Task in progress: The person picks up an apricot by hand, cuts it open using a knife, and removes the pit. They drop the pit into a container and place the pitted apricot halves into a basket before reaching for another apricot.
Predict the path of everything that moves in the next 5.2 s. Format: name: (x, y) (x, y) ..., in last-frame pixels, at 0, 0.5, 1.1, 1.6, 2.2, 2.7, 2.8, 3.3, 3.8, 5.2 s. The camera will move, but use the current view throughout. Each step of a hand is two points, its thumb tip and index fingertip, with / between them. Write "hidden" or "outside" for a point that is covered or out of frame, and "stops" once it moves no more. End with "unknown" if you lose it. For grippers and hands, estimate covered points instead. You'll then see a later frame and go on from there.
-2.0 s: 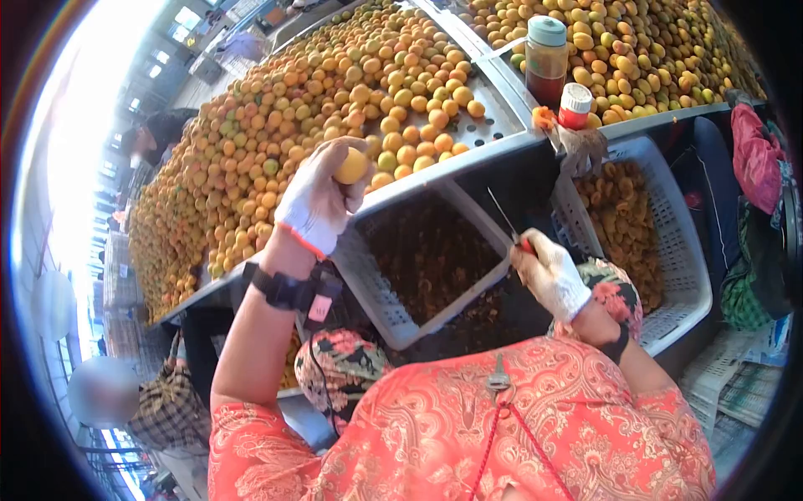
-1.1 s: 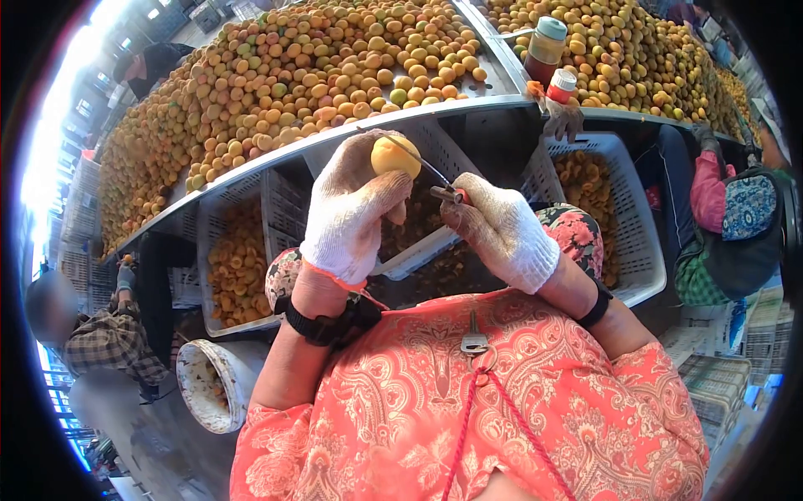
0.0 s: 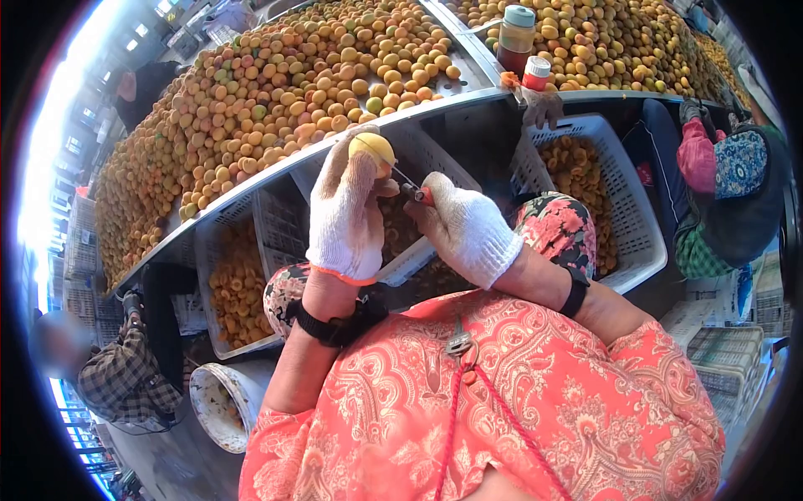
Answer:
red-handled knife: (413, 188) (411, 189) (412, 187) (413, 185) (451, 126) (401, 128) (394, 131) (392, 130) (416, 133) (329, 178)
yellow apricot: (371, 153) (369, 150) (377, 154) (392, 161) (418, 162) hidden hidden hidden hidden hidden
left hand: (345, 139)/(371, 138) (361, 150)/(377, 136) (379, 154)/(377, 146) (378, 147)/(399, 157) (418, 169)/(419, 152) (390, 174)/(392, 139) (380, 176)/(390, 145) (377, 168)/(387, 146) (392, 152)/(422, 150) (322, 225)/(336, 232)
right hand: (412, 210)/(425, 199) (408, 212)/(421, 207) (409, 212)/(406, 221) (411, 207)/(417, 201) (436, 147)/(447, 151) (395, 151)/(400, 165) (387, 157)/(393, 167) (382, 149)/(384, 156) (410, 150)/(425, 159) (321, 201)/(321, 202)

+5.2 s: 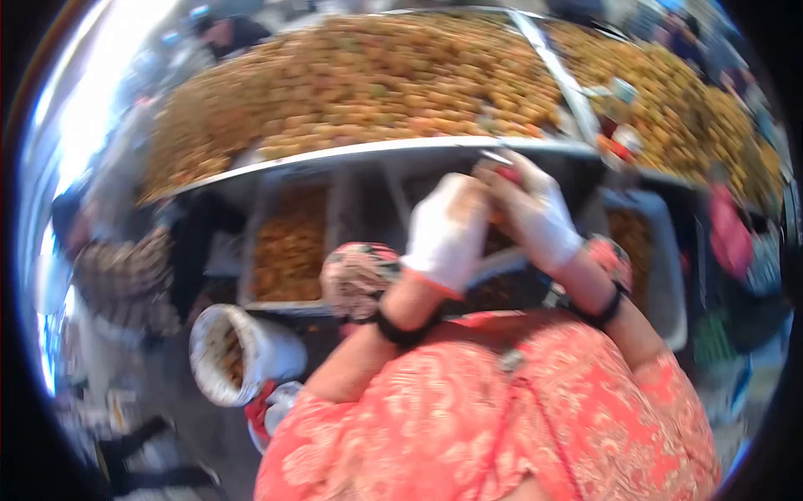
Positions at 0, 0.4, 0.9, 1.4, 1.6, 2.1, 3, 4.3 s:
red-handled knife: (499, 163) (496, 157) (565, 153) (598, 205) (584, 215) (581, 205) (576, 195) (522, 175)
yellow apricot: hidden (486, 206) (438, 221) (438, 216) (443, 218) (458, 220) (459, 236) (503, 209)
left hand: (481, 197)/(484, 210) (475, 195)/(478, 194) (408, 188)/(457, 203) (415, 189)/(442, 199) (436, 199)/(451, 200) (453, 218)/(456, 203) (483, 246)/(482, 206) (511, 173)/(519, 188)
right hand: (487, 178)/(482, 180) (479, 170)/(478, 176) (532, 169)/(520, 171) (549, 173)/(529, 203) (512, 194)/(501, 200) (529, 181)/(525, 232) (528, 182)/(514, 214) (506, 194)/(507, 167)

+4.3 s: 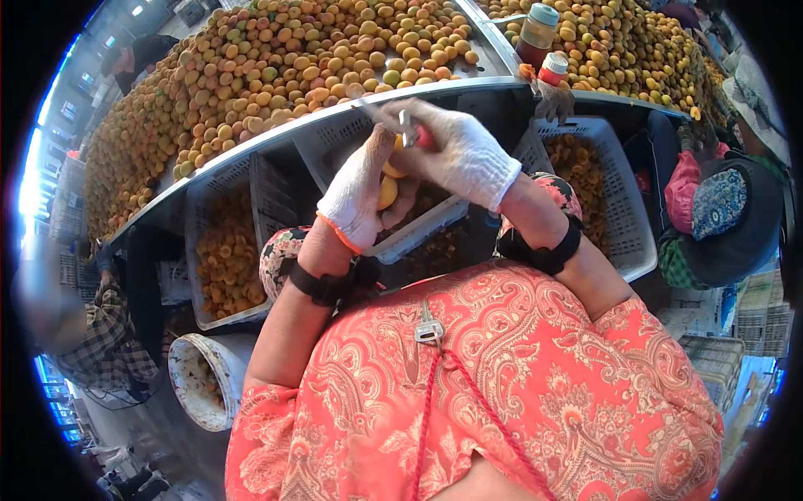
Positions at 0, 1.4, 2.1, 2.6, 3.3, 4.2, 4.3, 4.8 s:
red-handled knife: (409, 129) (462, 150) (469, 123) (419, 163) (370, 206) (344, 191) (361, 180) (411, 129)
yellow apricot: hidden (371, 57) (405, 73) (370, 130) (321, 173) (292, 172) (318, 160) (350, 164)
left hand: (385, 133)/(409, 145) (373, 62)/(379, 48) (404, 77)/(409, 61) (390, 146)/(378, 111) (357, 184)/(330, 141) (293, 171)/(309, 165) (300, 154)/(337, 167) (339, 167)/(358, 146)
right hand: (392, 156)/(389, 124) (451, 158)/(452, 162) (468, 133)/(463, 141) (419, 185)/(427, 193) (372, 218)/(378, 236) (345, 207)/(347, 218) (357, 195)/(355, 204) (390, 145)/(391, 154)

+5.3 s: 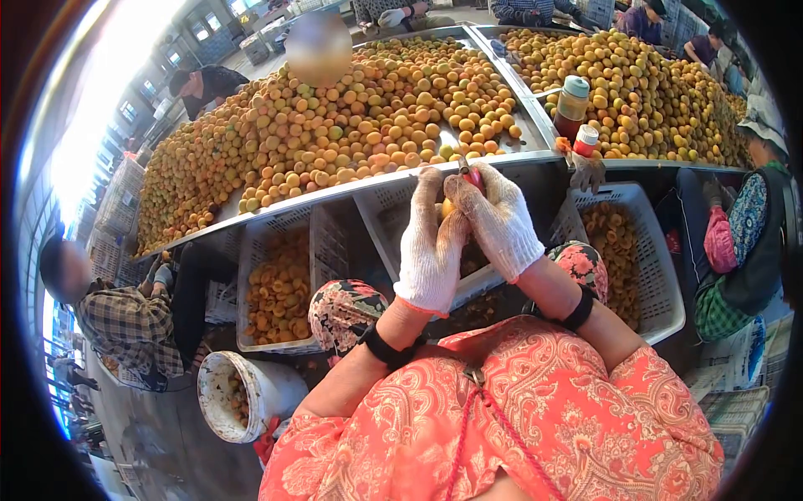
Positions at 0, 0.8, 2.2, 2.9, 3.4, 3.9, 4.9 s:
red-handled knife: (467, 170) (467, 182) (544, 206) (543, 188) (539, 189) (528, 206) (507, 199)
left hand: (454, 213)/(436, 180) (427, 189)/(457, 198) (435, 192)/(449, 196) (447, 203)/(466, 207) (442, 190)/(468, 195) (443, 198)/(453, 197) (439, 205)/(452, 202)
right hand: (451, 183)/(454, 189) (454, 193)/(466, 195) (492, 194)/(489, 202) (518, 175)/(510, 204) (509, 176)/(498, 190) (488, 207)/(482, 207) (496, 176)/(493, 197)

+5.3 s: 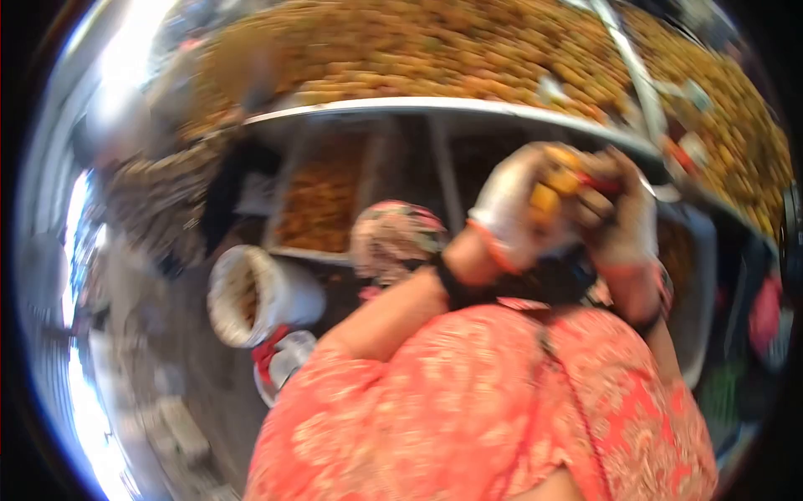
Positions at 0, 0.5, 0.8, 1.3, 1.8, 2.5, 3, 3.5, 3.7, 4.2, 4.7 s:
red-handled knife: (610, 185) (605, 180) (628, 177) (615, 186) (612, 193) (608, 198) (606, 196) (620, 188) (620, 193) (630, 187) (582, 188)
yellow apricot: (557, 178) (557, 167) (523, 140) hidden hidden (286, 207) hidden hidden hidden hidden hidden
yellow apricot: hidden hidden hidden hidden hidden hidden hidden (541, 70) (545, 72) (518, 95) (439, 166)
left hand: (549, 145)/(583, 163) (551, 153)/(575, 149) (518, 130)/(539, 123) (607, 193)/(630, 188) (606, 327)/(676, 215) (284, 199)/(281, 193) (315, 131)/(320, 127) (541, 69)/(545, 64) (539, 72)/(552, 69) (569, 71)/(576, 61) (445, 179)/(446, 139)
right hand: (612, 149)/(610, 169) (608, 148)/(592, 152) (646, 156)/(635, 165) (623, 165)/(615, 177) (619, 171)/(612, 183) (612, 175)/(606, 186) (604, 176)/(601, 182) (605, 184)/(601, 198) (608, 195)/(608, 202) (623, 186)/(615, 194) (577, 195)/(576, 208)

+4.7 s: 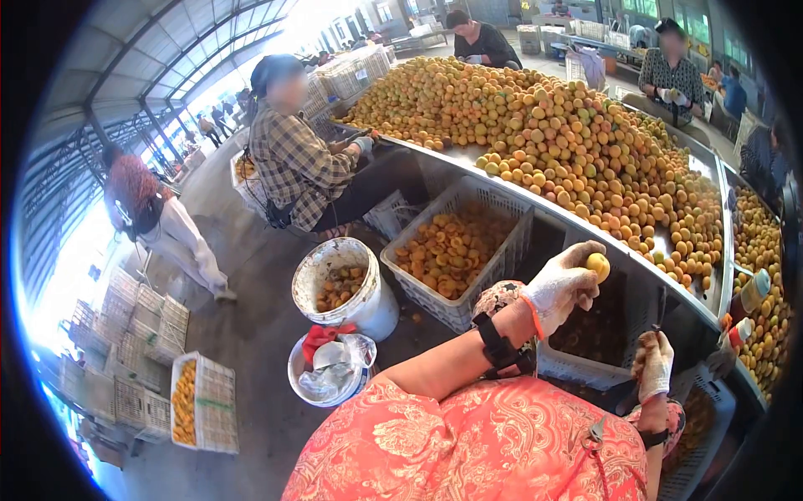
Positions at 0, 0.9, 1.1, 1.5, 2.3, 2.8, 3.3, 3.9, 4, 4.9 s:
red-handled knife: (656, 327) (651, 324) (653, 326) (654, 326) (655, 324) (656, 326) (659, 323) (692, 308) (691, 309) (698, 306)
yellow apricot: (596, 267) (628, 285) (643, 290) (655, 291) (662, 288) (661, 291) (665, 295) (670, 321) (670, 322) (674, 314)
left hand: (600, 275)/(604, 253) (628, 301)/(635, 272) (642, 304)/(650, 273) (654, 304)/(659, 272) (663, 287)/(665, 272) (661, 283)/(664, 297) (664, 284)/(666, 300) (667, 336)/(679, 308) (666, 333)/(679, 301) (672, 318)/(676, 309)
right hand: (651, 330)/(646, 341) (644, 336)/(636, 345) (644, 336)/(640, 348) (647, 336)/(642, 345) (649, 333)/(648, 334) (649, 332)/(647, 335) (652, 326)/(650, 329) (688, 311)/(682, 313) (683, 312)/(677, 315) (690, 302)/(682, 311)

